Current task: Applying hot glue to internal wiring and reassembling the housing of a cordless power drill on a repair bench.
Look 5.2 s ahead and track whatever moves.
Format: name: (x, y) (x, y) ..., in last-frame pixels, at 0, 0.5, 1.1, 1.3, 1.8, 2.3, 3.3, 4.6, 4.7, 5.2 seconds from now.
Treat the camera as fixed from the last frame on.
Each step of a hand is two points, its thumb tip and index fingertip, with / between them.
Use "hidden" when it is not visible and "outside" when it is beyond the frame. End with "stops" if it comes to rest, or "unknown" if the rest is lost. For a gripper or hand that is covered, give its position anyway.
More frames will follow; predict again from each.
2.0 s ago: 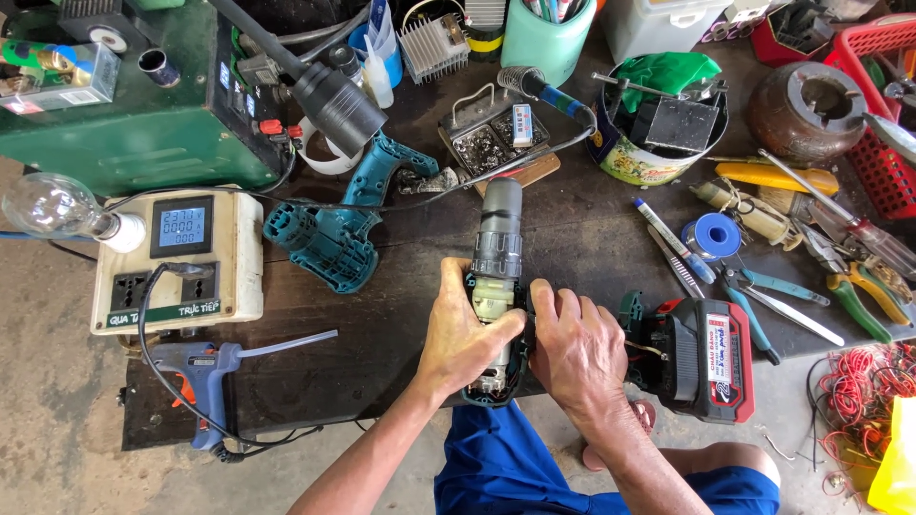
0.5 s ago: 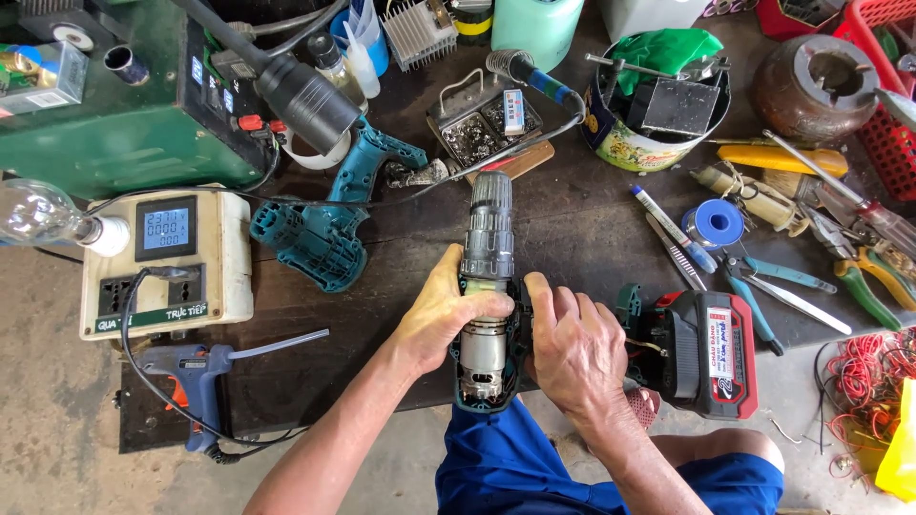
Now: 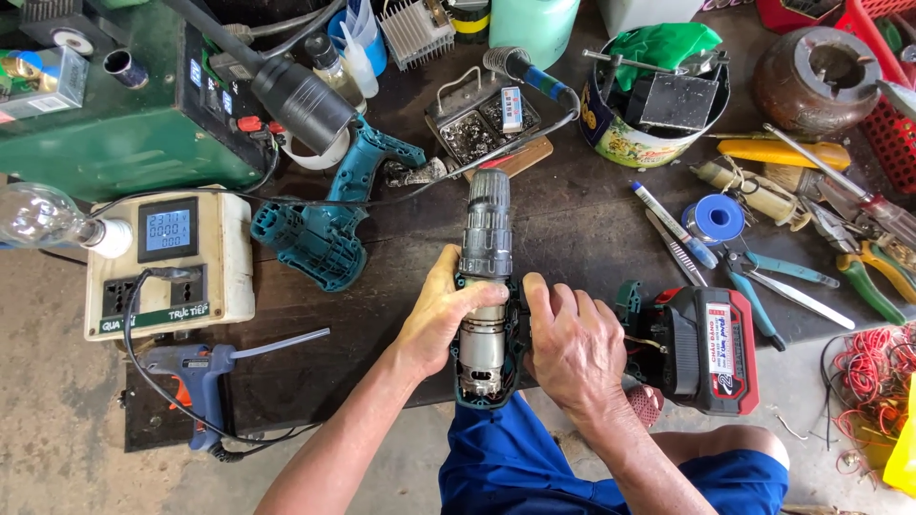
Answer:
right hand: (547, 311)/(531, 279) (543, 327)/(533, 272) (538, 336)/(530, 275) (542, 333)/(531, 275) (545, 335)/(530, 280) (543, 331)/(530, 279) (542, 308)/(528, 282) (539, 303)/(527, 280) stops

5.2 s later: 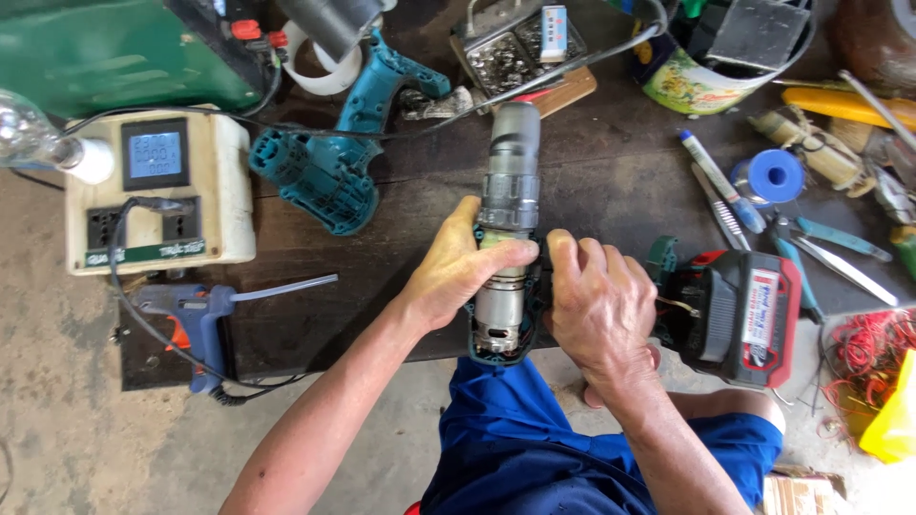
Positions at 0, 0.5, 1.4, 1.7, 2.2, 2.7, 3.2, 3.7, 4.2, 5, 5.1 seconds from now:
opened cordless drill with exposed motor: (532, 266) (519, 261) (527, 252) (527, 251) (522, 254) (536, 247) (542, 247) (548, 258) (544, 258) stops
red and black battery pack: (753, 318) (753, 318) (753, 318) (753, 318) (755, 318) (744, 315) (784, 324) (788, 326) (768, 319) (769, 298) (803, 310)
left hand: (530, 251)/(505, 222) (532, 249)/(513, 212) (541, 239)/(511, 213) (541, 223)/(511, 213) (567, 249)/(509, 225) (690, 364)/(734, 244) (694, 367)/(729, 262) (732, 380)/(703, 333) (737, 376)/(682, 352) (719, 370)/(728, 284) (698, 382)/(731, 277)
right hand: (566, 259)/(559, 240) (570, 259)/(557, 242) (563, 260)/(557, 201) (641, 360)/(650, 319) (680, 359)/(820, 302) (659, 350)/(795, 313) (843, 304)/(805, 244) (912, 259)/(723, 252) (897, 228)/(721, 243) (855, 213)/(748, 228) outside/(783, 237)

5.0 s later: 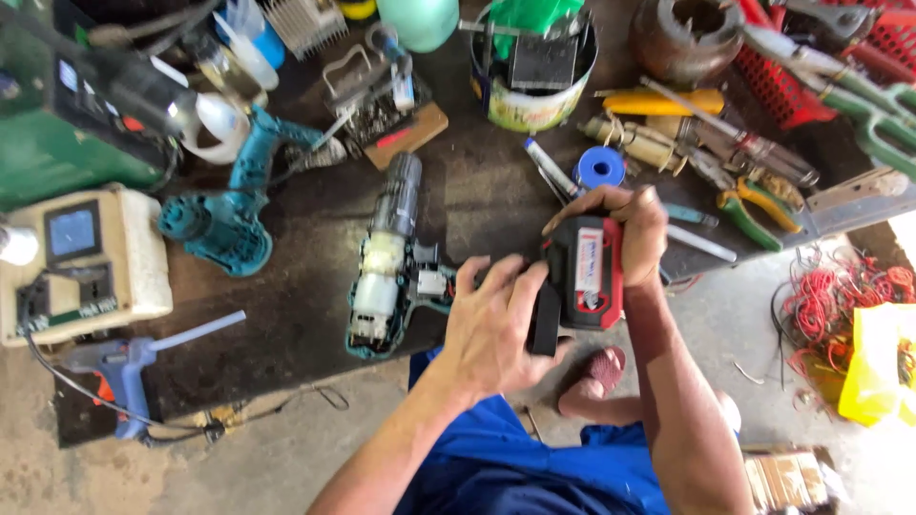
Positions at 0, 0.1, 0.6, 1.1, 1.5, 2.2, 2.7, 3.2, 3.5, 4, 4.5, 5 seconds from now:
opened cordless drill with exposed motor: (409, 272) (411, 268) (403, 272) (403, 272) (403, 272) (401, 274) (396, 278) (390, 278) (392, 275) (390, 277) (409, 273) (432, 275)
red and black battery pack: (585, 272) (603, 276) (552, 424) hidden hidden hidden hidden hidden hidden hidden hidden hidden
teal drill housing half: (238, 200) (238, 200) (238, 200) (238, 200) (238, 200) (217, 196) (190, 259) (240, 361) (275, 317) (275, 309) (283, 282) (290, 280)
left hand: (562, 341)/(545, 265) (558, 357)/(551, 259) (569, 482)/(526, 377) (437, 365)/(416, 327) (386, 392)/(374, 356) (225, 262)/(222, 256) (162, 325)/(152, 321) (252, 439)/(257, 424) (292, 393)/(296, 383) (281, 366)/(292, 341) (288, 308)/(284, 291) (236, 257)/(242, 247)
right hand: (627, 192)/(563, 218) (664, 192)/(584, 220) (636, 416)/(570, 391) (499, 370)/(499, 359) (530, 374)/(594, 288) (491, 346)/(533, 261) (485, 373)/(533, 261) (518, 399)/(544, 252) (512, 373)/(537, 251) (501, 365)/(517, 248) (523, 357)/(528, 260) (538, 366)/(561, 245)

